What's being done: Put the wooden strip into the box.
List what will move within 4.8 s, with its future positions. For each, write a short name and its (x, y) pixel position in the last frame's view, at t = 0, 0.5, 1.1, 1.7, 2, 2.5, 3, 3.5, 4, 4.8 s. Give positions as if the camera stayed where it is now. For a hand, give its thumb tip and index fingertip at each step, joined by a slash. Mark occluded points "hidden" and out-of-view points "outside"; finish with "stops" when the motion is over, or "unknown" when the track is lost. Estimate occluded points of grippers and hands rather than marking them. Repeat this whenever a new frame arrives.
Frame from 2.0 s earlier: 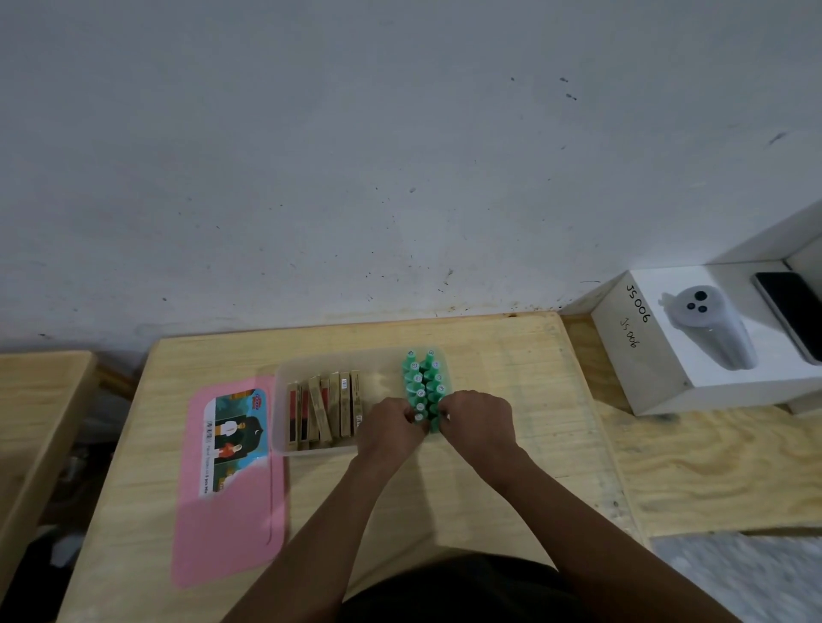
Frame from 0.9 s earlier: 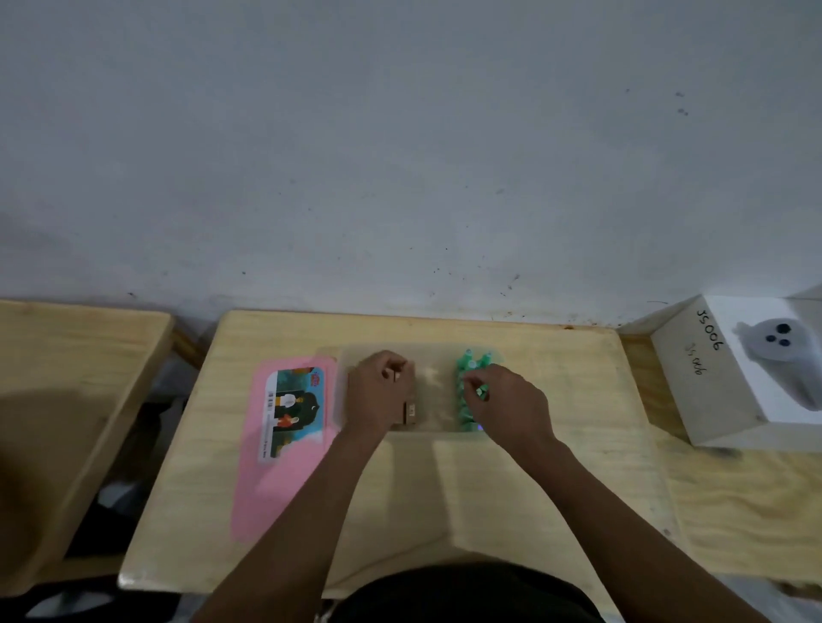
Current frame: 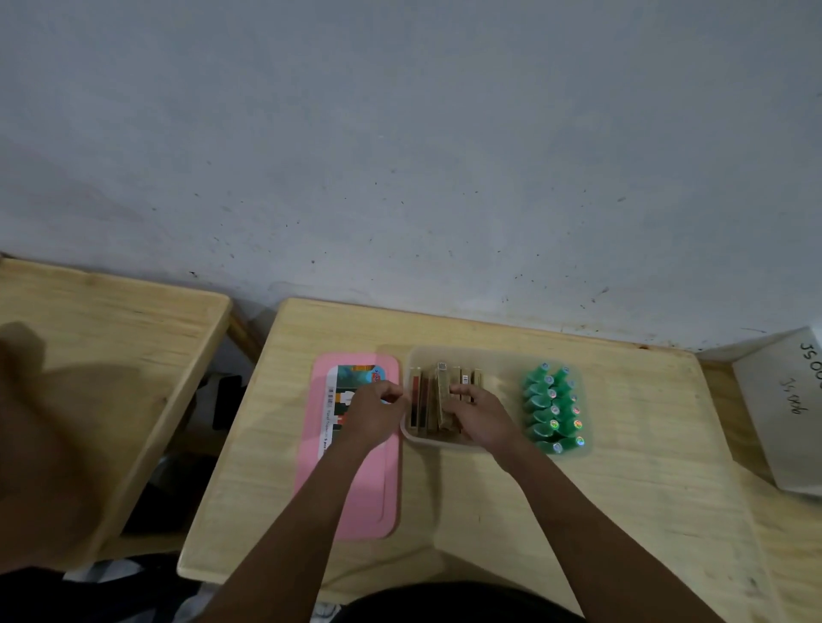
wooden strip with red and black face: (443, 397) (436, 394) (440, 397) (430, 401) stops
wooden strip with red and black face: (437, 397) (437, 397) (437, 397) (437, 397) (437, 397) (437, 397) (436, 401) (444, 389) (467, 394) (437, 400)
right hand: (447, 402)/(442, 393) (432, 390)/(440, 393) (451, 386)/(445, 414) (431, 400)/(440, 405) (436, 399)/(446, 417) (444, 373)/(437, 371) (434, 368)/(451, 379) (455, 354)/(444, 361) (468, 357)/(455, 375) (426, 367)/(442, 365)

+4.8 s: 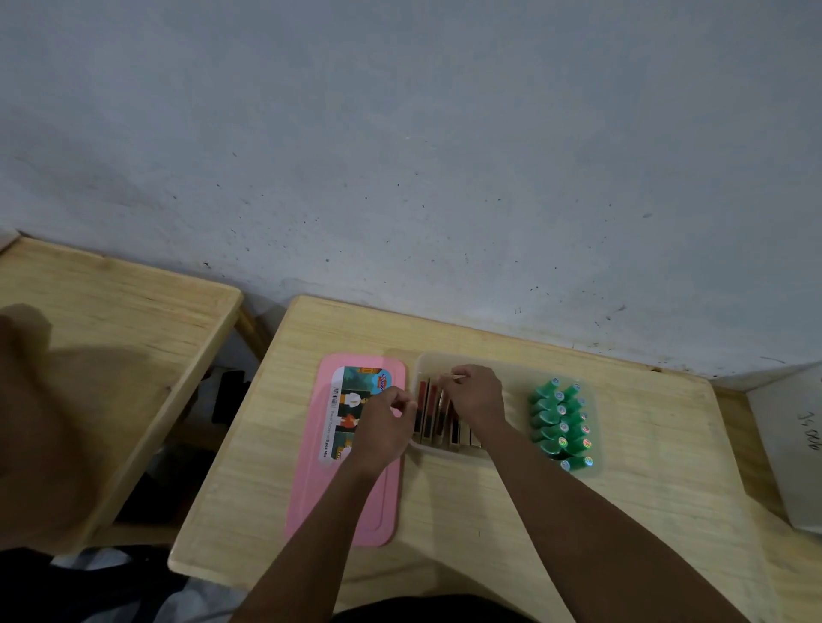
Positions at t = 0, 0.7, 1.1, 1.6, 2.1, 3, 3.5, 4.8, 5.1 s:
wooden strip with red and black face: hidden (479, 393) (477, 397) (488, 396) (492, 389) (465, 410) stops
right hand: (434, 374)/(450, 373) (466, 411)/(460, 417) (472, 409)/(465, 407) (479, 418)/(491, 404) (505, 399)/(490, 402) (461, 392)/(457, 414) (465, 391)/(469, 386) (469, 392)/(478, 396) (460, 411)/(477, 407)

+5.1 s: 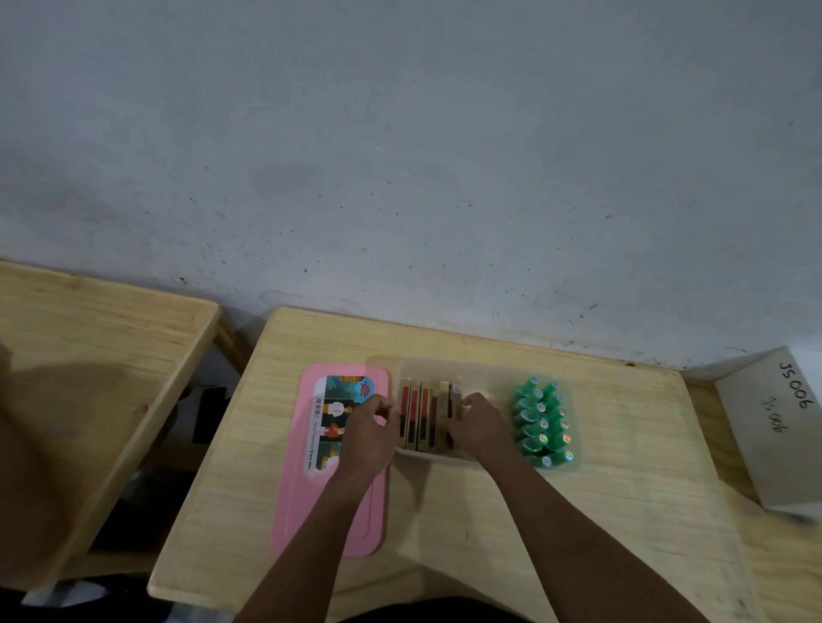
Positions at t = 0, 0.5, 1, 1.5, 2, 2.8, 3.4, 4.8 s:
pink lid with picture label: (331, 459) (331, 459) (331, 459) (331, 459) (331, 459) (331, 459) (331, 459) (347, 464)
wooden strip with red and black face: (444, 415) (473, 400) (451, 410) (434, 420) stops
wooden strip with white sticker: (457, 407) (457, 407) (457, 407) (457, 407) (452, 412) (471, 402) (458, 403) (453, 449)
left hand: (395, 407)/(398, 407) (395, 407)/(399, 409) (395, 408)/(398, 406) (395, 407)/(399, 408) (394, 408)/(399, 408) (394, 408)/(400, 409) (394, 407)/(398, 408) (343, 440)/(298, 437)
right hand: (443, 414)/(460, 409) (480, 391)/(471, 407) (448, 398)/(447, 422) (452, 405)/(447, 408) (438, 406)/(458, 395) (464, 390)/(460, 406) (452, 385)/(452, 413) (435, 458)/(436, 460)

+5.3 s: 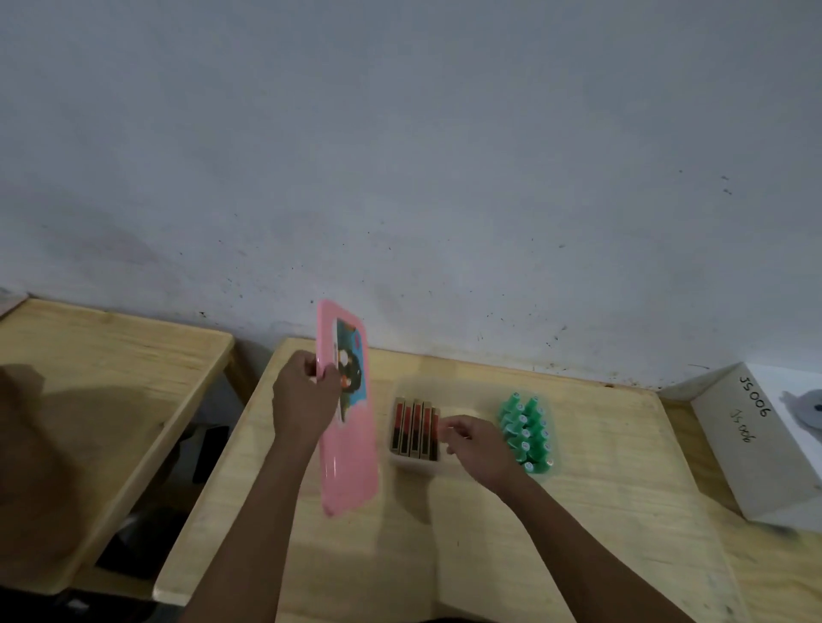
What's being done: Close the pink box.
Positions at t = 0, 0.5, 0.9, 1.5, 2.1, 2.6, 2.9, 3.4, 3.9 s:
pink lid with picture label: (347, 409) (411, 360) (462, 397) (470, 426) (475, 423) (467, 421) (468, 422) (473, 422) (479, 377)
clear plastic box: (473, 428) (473, 428) (473, 428) (473, 428) (473, 428) (473, 428) (473, 428) (474, 432) (480, 386)
left hand: (330, 364)/(328, 372) (372, 360)/(359, 346) (380, 380)/(379, 393) (401, 426)/(390, 434) (413, 419)/(396, 393) (423, 399)/(411, 379) (426, 400)/(411, 379) (402, 400)/(398, 419) (418, 365)/(416, 380)
right hand: (440, 425)/(436, 424) (477, 394)/(475, 389) (530, 402)/(532, 390) (520, 419)/(541, 436) (528, 409)/(543, 391) (504, 413)/(520, 391) (505, 413)/(520, 387) (541, 426)/(538, 415) (542, 387)/(533, 379)

